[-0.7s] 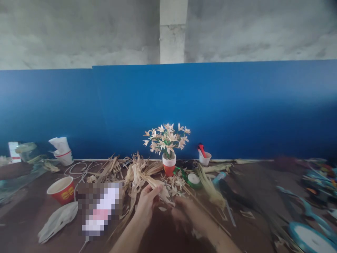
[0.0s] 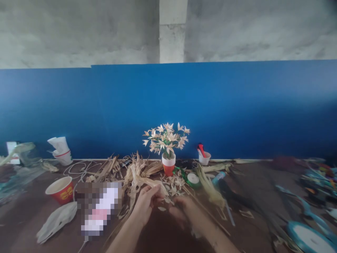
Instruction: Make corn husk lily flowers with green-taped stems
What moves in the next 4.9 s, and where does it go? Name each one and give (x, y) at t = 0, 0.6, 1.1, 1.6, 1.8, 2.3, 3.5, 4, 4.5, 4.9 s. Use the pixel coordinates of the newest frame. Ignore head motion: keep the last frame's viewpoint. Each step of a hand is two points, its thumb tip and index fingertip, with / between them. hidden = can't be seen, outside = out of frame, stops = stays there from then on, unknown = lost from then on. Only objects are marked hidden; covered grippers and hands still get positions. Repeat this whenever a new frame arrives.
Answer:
small dark scissors: (172, 202) (170, 206) (169, 208) (170, 209) (171, 210) (171, 210) (170, 210) (171, 208) stops
left hand: (161, 184)/(158, 189) (159, 183)/(157, 185) (158, 181)/(155, 185) (158, 181)/(155, 186) (158, 184)/(156, 189) (160, 184)/(156, 192) (156, 181)/(153, 193) (155, 180)/(153, 192) (155, 180)/(153, 192) (154, 180)/(155, 188)
right hand: (168, 209)/(171, 212) (170, 212)/(172, 213) (170, 215)/(172, 217) (171, 218)/(172, 219) (171, 217)/(173, 220) (172, 216)/(174, 221) (174, 222)/(171, 220) (173, 222)/(171, 219) (174, 220)/(172, 219) (172, 217)/(171, 216)

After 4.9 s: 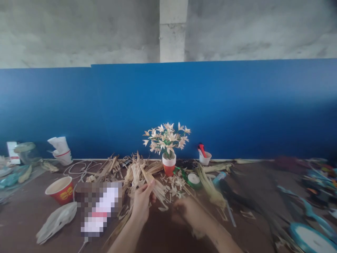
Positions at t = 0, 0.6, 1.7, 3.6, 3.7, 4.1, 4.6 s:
dried tan corn husk piece: (153, 183) (154, 185) (152, 182) hidden hidden (146, 175) (138, 174)
small dark scissors: (171, 207) (172, 204) (175, 206) (183, 196) (185, 192) (191, 187) (196, 191)
right hand: (172, 218)/(172, 217) (171, 213)/(171, 215) (177, 219)/(177, 220) (182, 208)/(182, 202) (187, 200)/(187, 195) (197, 194)/(195, 187) (201, 195)/(199, 195)

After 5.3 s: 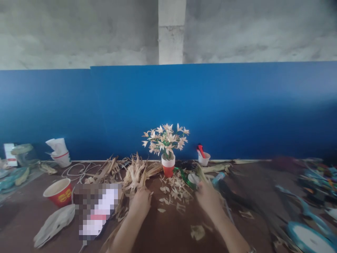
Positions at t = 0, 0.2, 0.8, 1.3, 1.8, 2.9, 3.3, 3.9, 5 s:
thin wooden stick: hidden hidden (189, 188) (184, 186) (180, 195) (180, 202) (182, 199) hidden hidden
left hand: (148, 195)/(152, 198) (148, 195)/(152, 197) (147, 196)/(150, 187) (150, 192)/(154, 186) (171, 204)/(173, 192) (166, 197)/(166, 205) (168, 196)/(168, 203) (161, 190)/(164, 196) (152, 194)/(157, 194)
right hand: (200, 192)/(197, 190) (196, 196)/(193, 198) (199, 196)/(197, 198) (188, 192)/(186, 192) (174, 197)/(173, 201) (180, 205)/(167, 190) (176, 197)/(170, 187) (187, 196)/(175, 186) (195, 192)/(189, 190)

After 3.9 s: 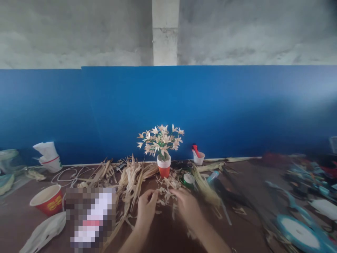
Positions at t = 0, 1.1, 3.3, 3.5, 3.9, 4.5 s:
pale green corn husk bundle: (206, 189) (206, 189) (205, 183) (201, 177) (186, 183) (183, 180)
left hand: (157, 192)/(159, 197) (148, 196)/(152, 196) (155, 197)/(157, 195) (161, 196)/(162, 199) (183, 191)/(184, 190) (179, 187)/(173, 190)
right hand: (183, 196)/(171, 187) (190, 191)/(184, 190) (204, 183)/(205, 186) (201, 178)/(198, 178) (189, 193)/(180, 182) (180, 183)/(177, 177)

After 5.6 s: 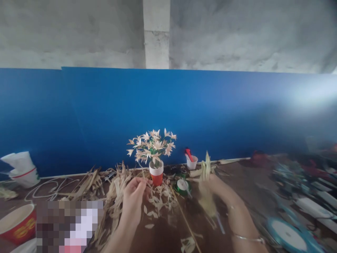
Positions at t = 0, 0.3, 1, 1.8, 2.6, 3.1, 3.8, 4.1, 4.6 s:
thin corn husk strip: (143, 177) (154, 188) (156, 194) (146, 205) (149, 204) (149, 202) (151, 203) (150, 203) (148, 206)
left hand: (148, 181)/(148, 185) (158, 192)/(155, 197) (156, 204)/(154, 214) (148, 205)/(147, 212) (146, 211)/(151, 210) (150, 205)/(147, 206) (149, 206)/(150, 214) (148, 207)/(148, 215) (145, 207)/(142, 213)

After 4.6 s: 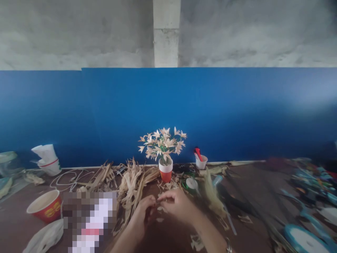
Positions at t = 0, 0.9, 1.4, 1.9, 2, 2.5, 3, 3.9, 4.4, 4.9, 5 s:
thin corn husk strip: (158, 201) (163, 199) (161, 199) (159, 196) (160, 198) (163, 196) (164, 198) (164, 201) (156, 195) (163, 198) (163, 198)
left hand: (156, 201)/(152, 207) (163, 203)/(164, 206) (155, 194)/(154, 199) (161, 198)/(160, 190) (162, 199)/(161, 192) (164, 200)/(162, 205) (163, 202)/(163, 205) (162, 205)/(162, 211) (157, 193)/(155, 200) (163, 199)/(162, 204) (164, 201)/(163, 205)
right hand: (163, 203)/(157, 201) (167, 200)/(167, 205) (164, 208)/(167, 214) (164, 198)/(161, 197) (164, 199)/(162, 200) (167, 194)/(165, 200) (169, 200)/(166, 204) (170, 205)/(167, 207) (199, 177)/(199, 182) (167, 198)/(166, 204) (167, 200)/(167, 206)

